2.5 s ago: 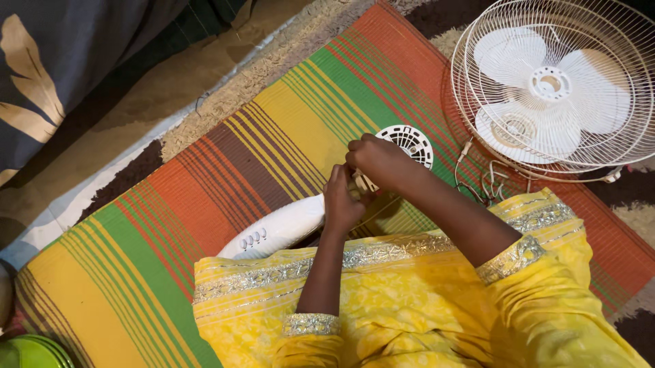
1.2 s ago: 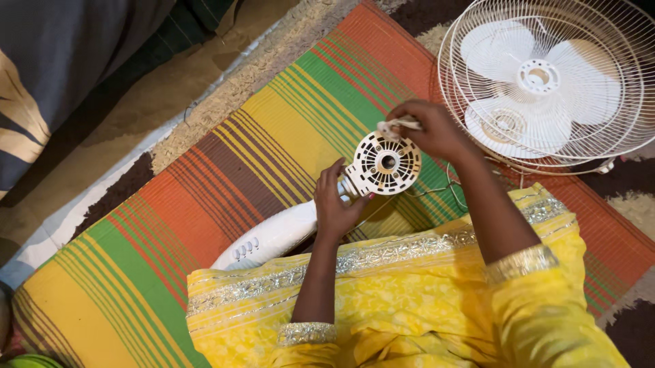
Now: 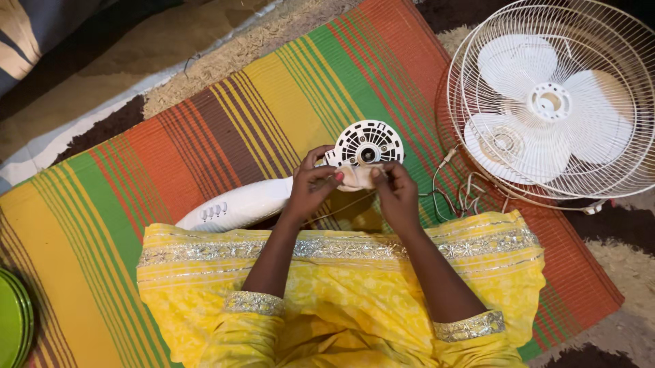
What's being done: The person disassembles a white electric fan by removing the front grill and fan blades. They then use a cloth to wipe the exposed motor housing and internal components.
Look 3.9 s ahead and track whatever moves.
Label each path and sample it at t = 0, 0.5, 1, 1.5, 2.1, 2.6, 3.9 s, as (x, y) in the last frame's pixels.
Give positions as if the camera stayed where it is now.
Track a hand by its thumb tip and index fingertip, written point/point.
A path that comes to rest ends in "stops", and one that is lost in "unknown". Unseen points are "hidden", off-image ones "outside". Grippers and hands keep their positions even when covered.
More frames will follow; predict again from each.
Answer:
small off-white cloth: (356, 178) (339, 180) (342, 177) (346, 178) (349, 170) (345, 185) (352, 187)
left hand: (342, 177)/(341, 174) (326, 168)/(333, 158) (332, 172)/(325, 153) (345, 184)/(336, 180) (324, 178)/(324, 175) (328, 169)/(333, 167) (355, 198)/(344, 164)
right hand: (375, 171)/(373, 174) (357, 186)/(348, 184) (355, 187)/(366, 173) (368, 179)/(369, 170) (378, 179)/(371, 162) (361, 189)/(363, 184) (360, 206)/(355, 181)

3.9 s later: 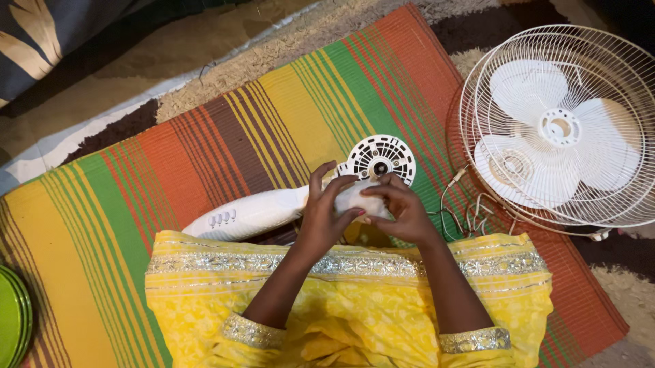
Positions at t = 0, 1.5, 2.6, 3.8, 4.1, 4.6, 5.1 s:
small off-white cloth: (361, 200) (363, 198) (364, 196) (405, 181) (425, 166) (425, 160) (411, 158)
left hand: (365, 211)/(355, 177) (356, 203)/(354, 184) (355, 195)/(346, 182) (363, 192)/(336, 160) (370, 199)/(343, 160) (371, 203)/(345, 162) (372, 205)/(347, 165)
right hand: (368, 219)/(365, 194) (371, 204)/(378, 183) (369, 210)/(372, 196) (406, 187)/(406, 180) (426, 171)/(424, 160) (426, 161)/(425, 152) (413, 162)/(410, 153)

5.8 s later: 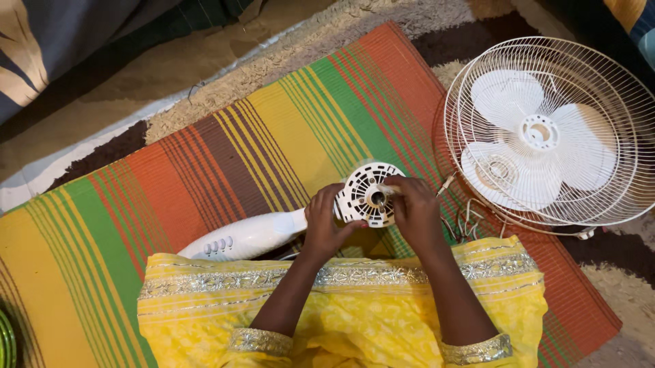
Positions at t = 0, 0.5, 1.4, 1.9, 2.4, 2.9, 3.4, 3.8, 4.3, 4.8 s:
white fan body with motor housing: (285, 226) (283, 225) (279, 227) (275, 227) (273, 228) (270, 227) (271, 224) stops
small off-white cloth: (386, 189) (381, 180) (362, 175) (374, 176) (362, 168) (359, 163) hidden hidden hidden (342, 186)
left hand: (367, 225)/(341, 185) (366, 222)/(339, 184) (365, 229)/(337, 184) (361, 226)/(333, 182) (360, 225)/(333, 183) (362, 224)/(332, 183) (347, 210)/(329, 176) (343, 203)/(332, 177) (349, 211)/(330, 176) (340, 207)/(332, 172)
right hand: (398, 196)/(388, 181) (392, 181)/(381, 172) (370, 177)/(361, 169) (378, 182)/(371, 170) (360, 173)/(360, 162) (356, 166)/(359, 157) (337, 187)/(342, 180) (334, 205)/(334, 192) (337, 187)/(337, 177) (344, 210)/(338, 193)

